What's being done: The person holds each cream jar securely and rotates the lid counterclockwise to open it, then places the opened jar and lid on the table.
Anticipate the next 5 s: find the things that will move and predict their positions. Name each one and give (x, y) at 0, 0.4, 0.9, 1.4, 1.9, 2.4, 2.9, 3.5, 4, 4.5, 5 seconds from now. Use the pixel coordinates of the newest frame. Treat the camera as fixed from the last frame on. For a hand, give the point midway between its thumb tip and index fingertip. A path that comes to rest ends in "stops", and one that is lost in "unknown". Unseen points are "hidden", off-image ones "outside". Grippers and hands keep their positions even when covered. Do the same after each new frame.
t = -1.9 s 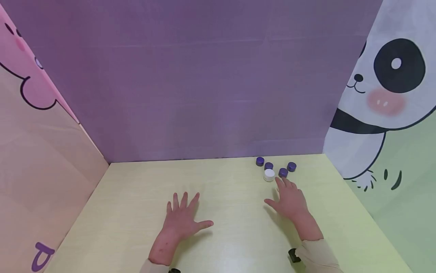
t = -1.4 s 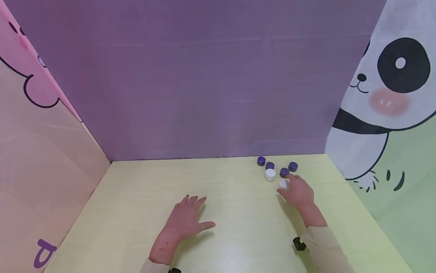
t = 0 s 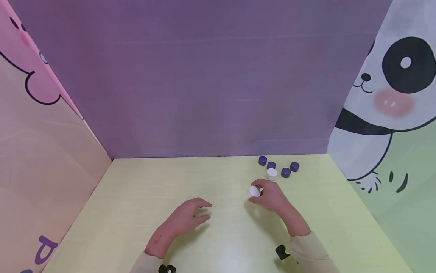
small white cream jar: (255, 194) (246, 198) (238, 202) (229, 206) (225, 206) (227, 205) (230, 199) stops
round white jar lid: (253, 190) (244, 196) (233, 200) (222, 203) (218, 205) (220, 204) (223, 198) stops
left hand: (205, 209) (208, 208) (210, 203) (214, 201) (216, 207) (216, 204) (221, 198) (217, 195) stops
right hand: (244, 192) (236, 197) (227, 201) (219, 205) (213, 206) (216, 206) (220, 200) (219, 200) (219, 201) (218, 201) (221, 199)

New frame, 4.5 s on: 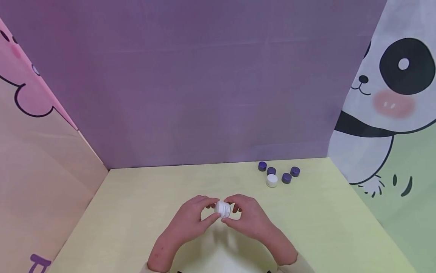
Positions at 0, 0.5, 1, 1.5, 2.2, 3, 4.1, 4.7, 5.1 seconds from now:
round white jar lid: (219, 209) (222, 208) (221, 206) (221, 206) (220, 208) (219, 209) (207, 211) (191, 207) (169, 203)
left hand: (215, 207) (216, 207) (216, 204) (217, 207) (215, 208) (212, 208) (200, 211) (187, 205) (166, 203)

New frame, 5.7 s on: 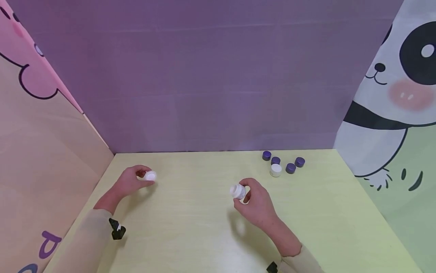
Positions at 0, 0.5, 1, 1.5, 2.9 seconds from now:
small white cream jar: (238, 192) (240, 195) (239, 196) (244, 194) (254, 163)
left hand: (149, 176) (145, 174) (144, 178) (142, 177) (180, 185)
right hand: (232, 191) (232, 195) (231, 197) (235, 193) (247, 162)

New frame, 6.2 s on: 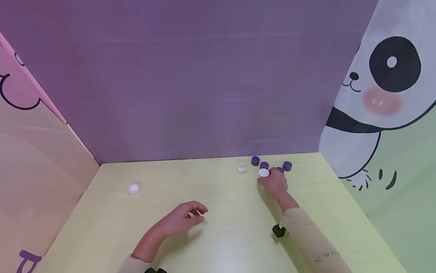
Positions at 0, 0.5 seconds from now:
small white cream jar: (264, 176) (258, 185)
round white jar lid: (264, 172) (257, 180)
right hand: (257, 176) (250, 182)

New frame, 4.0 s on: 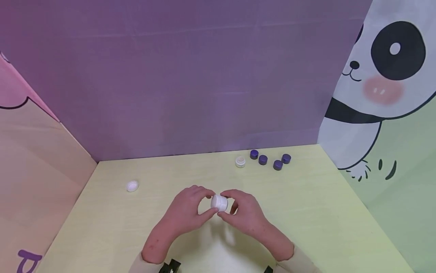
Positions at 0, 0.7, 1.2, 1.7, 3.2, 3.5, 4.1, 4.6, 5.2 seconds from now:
round white jar lid: (215, 202) (214, 204) (214, 205) (216, 208) (204, 202) (202, 199) (185, 192) (153, 191) (120, 188)
left hand: (210, 202) (207, 202) (207, 205) (209, 207) (198, 202) (195, 201) (181, 189) (150, 191) (120, 187)

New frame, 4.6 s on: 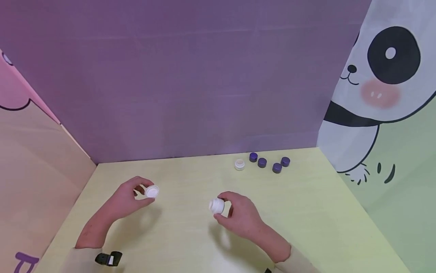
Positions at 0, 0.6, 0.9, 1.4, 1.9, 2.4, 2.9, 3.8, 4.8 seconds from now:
small white cream jar: (217, 206) (225, 206) (227, 204) (232, 203) (239, 201) (245, 197) (248, 183) (246, 169) (246, 171)
round white jar lid: (152, 192) (120, 189) (119, 189) (119, 195) stops
left hand: (150, 191) (120, 188) (118, 189) (116, 195) (120, 196) (117, 190) (124, 187) (169, 194) (183, 205)
right hand: (211, 206) (219, 206) (221, 204) (225, 204) (232, 202) (237, 197) (241, 182) (239, 170) (240, 172)

